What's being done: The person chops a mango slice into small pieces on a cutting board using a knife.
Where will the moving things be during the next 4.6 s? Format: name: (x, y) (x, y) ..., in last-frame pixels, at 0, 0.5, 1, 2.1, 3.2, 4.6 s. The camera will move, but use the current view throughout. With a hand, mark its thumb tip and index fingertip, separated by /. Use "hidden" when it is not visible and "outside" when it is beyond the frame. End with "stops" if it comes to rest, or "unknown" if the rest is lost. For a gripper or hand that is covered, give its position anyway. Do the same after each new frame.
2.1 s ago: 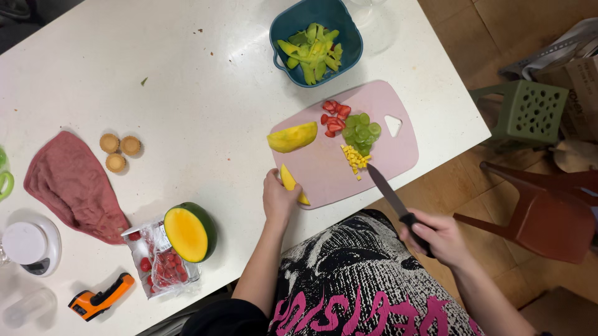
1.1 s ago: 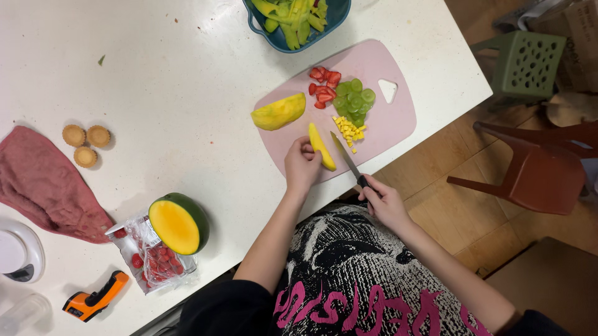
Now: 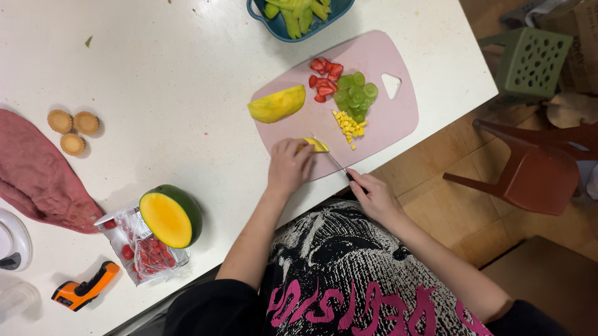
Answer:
black-handled knife: (345, 171) (344, 170) (353, 175) (350, 164) (350, 167) (332, 152)
thin mango slice: (309, 145) (304, 144) (306, 142) (306, 140) (302, 132) (304, 129)
pink cutting board: (335, 106) (335, 106) (335, 106) (344, 116) (339, 109) (339, 109)
left hand: (311, 159)/(312, 147) (319, 166)/(322, 148) (321, 166)/(324, 149) (313, 158)/(301, 141) (314, 146)/(298, 133) (309, 146)/(297, 126)
right hand: (353, 184)/(350, 170) (351, 183)/(348, 169) (359, 190)/(357, 175) (358, 180)/(355, 162) (356, 183)/(354, 166) (336, 165)/(333, 148)

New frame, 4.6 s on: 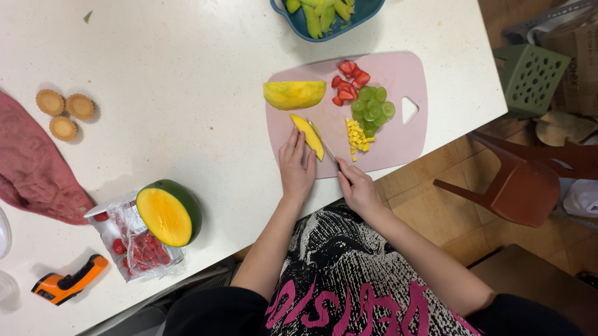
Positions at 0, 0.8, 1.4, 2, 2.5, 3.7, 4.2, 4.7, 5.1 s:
black-handled knife: (335, 161) (338, 166) (334, 163) (334, 161) (330, 161) (338, 167) (337, 163) (334, 163) (346, 173)
thin mango slice: (309, 135) (308, 142) (310, 140) (310, 137) (311, 139) (315, 140) (316, 143) (320, 145) (323, 148)
pink cutting board: (347, 116) (347, 116) (347, 116) (347, 116) (347, 116) (355, 131) (355, 128) (354, 142) (354, 142)
left hand: (313, 153)/(302, 132) (316, 153)/(301, 129) (314, 149)/(302, 128) (314, 150)/(302, 128) (314, 150)/(303, 129) (315, 144)/(301, 116) (316, 148)/(304, 122) stops
right hand: (339, 174)/(337, 157) (343, 180)/(342, 163) (338, 176)/(336, 158) (337, 176)/(335, 158) (334, 172)/(332, 154) (342, 181)/(340, 163) (339, 175)/(338, 157) (336, 173)/(336, 155) (350, 188)/(349, 171)

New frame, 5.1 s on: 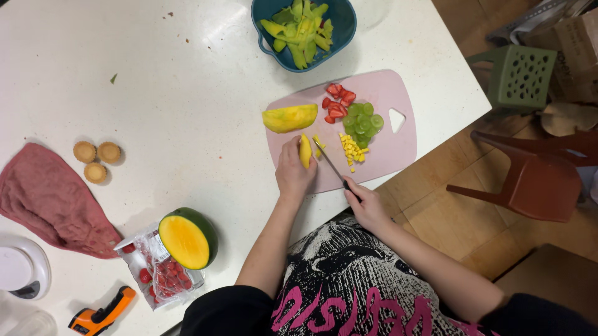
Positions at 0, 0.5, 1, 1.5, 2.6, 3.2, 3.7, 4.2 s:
black-handled knife: (342, 179) (358, 179) (358, 182) (363, 166) (369, 139) (330, 158) (325, 161) (325, 159)
thin mango slice: (305, 151) (297, 168) (289, 186) (289, 186) (289, 186) (293, 144) (303, 133) (302, 127)
small mango trimmings: (319, 147) (328, 150) (326, 156) (310, 127) hidden hidden hidden hidden
left hand: (311, 158)/(299, 137) (319, 163)/(315, 144) (312, 150)/(311, 145) (293, 118)/(306, 113) (270, 50)/(256, 26) (296, 161)/(289, 148) (306, 144)/(298, 128) (308, 140)/(298, 124)
right hand: (347, 193)/(344, 177) (362, 196)/(359, 179) (365, 195)/(359, 180) (378, 182)/(363, 163) (380, 152)/(368, 138) (334, 171)/(331, 157) (329, 174)/(328, 157) (328, 172)/(327, 157)

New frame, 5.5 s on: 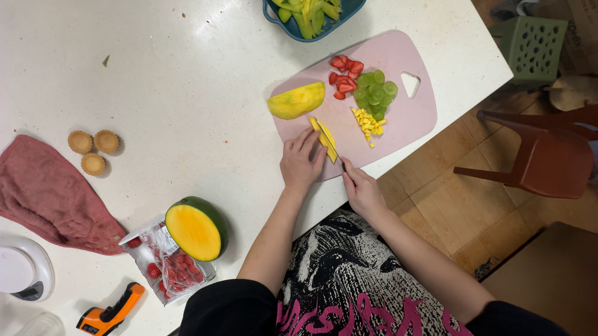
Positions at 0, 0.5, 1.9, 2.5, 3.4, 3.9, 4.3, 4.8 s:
black-handled knife: (341, 161) (351, 174) (336, 160) (339, 160) (338, 161) (342, 167) (354, 184) (389, 197)
thin mango slice: (325, 139) (324, 139) (326, 140) (326, 139) (323, 141) (324, 141) (323, 140) (333, 151)
left hand: (326, 149)/(319, 133) (325, 148)/(317, 132) (326, 154)/(318, 133) (330, 157)/(317, 132) (333, 166)/(316, 139) (333, 166)/(316, 140) (333, 166)/(315, 140) (320, 159)/(333, 139)
right hand: (344, 175)/(342, 157) (357, 190)/(355, 173) (339, 171)/(338, 155) (341, 171)/(340, 155) (341, 173)/(340, 156) (347, 179)/(347, 165) (359, 199)/(358, 183) (391, 214)/(391, 198)

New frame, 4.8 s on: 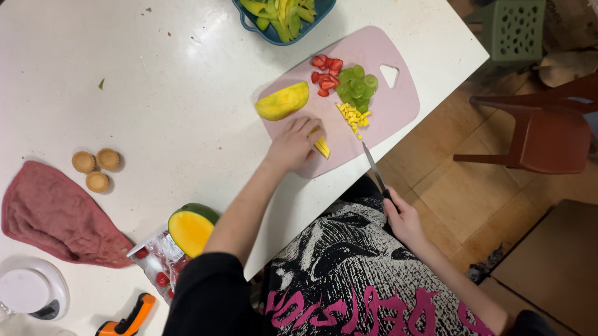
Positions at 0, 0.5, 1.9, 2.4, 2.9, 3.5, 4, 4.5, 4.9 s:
black-handled knife: (382, 187) (368, 184) (340, 164) (339, 166) (337, 168) (339, 168) (333, 168) (336, 165) (342, 167)
thin mango slice: (320, 144) (322, 145) (310, 141) stops
left hand: (309, 153)/(320, 133) (313, 151)/(316, 138) (312, 149)/(305, 137) (312, 149)/(305, 137) (311, 150)/(304, 137) stops
right hand: (385, 204)/(384, 188) (372, 200)/(370, 183) (344, 178)/(342, 162) (342, 180)/(343, 165) (341, 182)/(341, 165) (342, 182)/(343, 167) (337, 182)/(337, 165) (339, 178)/(339, 161) (345, 181)/(346, 165)

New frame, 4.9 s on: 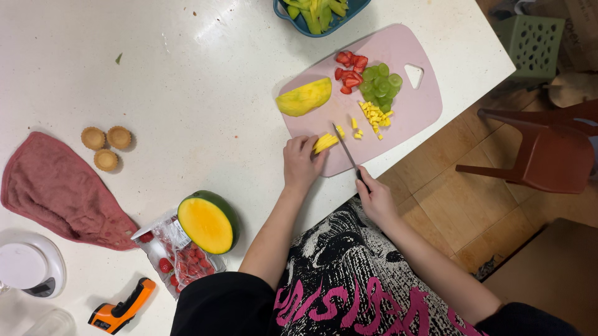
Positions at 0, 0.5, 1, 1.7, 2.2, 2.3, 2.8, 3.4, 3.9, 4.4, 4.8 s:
black-handled knife: (356, 168) (351, 169) (352, 173) (345, 173) (346, 171) (346, 172) (348, 169) (340, 171) (349, 176) (343, 174) (372, 180)
left hand: (326, 152)/(316, 138) (325, 153)/(319, 139) (324, 151)/(318, 140) (322, 155)/(316, 145) (325, 154)/(316, 147) (326, 153)/(320, 142) (325, 159)/(321, 147) (325, 157)/(321, 151) (324, 159)/(319, 152) (324, 157)/(319, 152) (324, 156)/(313, 138)
right hand: (358, 183)/(360, 166) (353, 184)/(353, 165) (355, 188)/(356, 172) (348, 187)/(348, 170) (348, 185)/(348, 168) (347, 187)/(348, 170) (350, 184)/(352, 168) (343, 185)/(342, 168) (353, 191)/(352, 173) (347, 189)/(346, 172) (375, 196)/(375, 179)

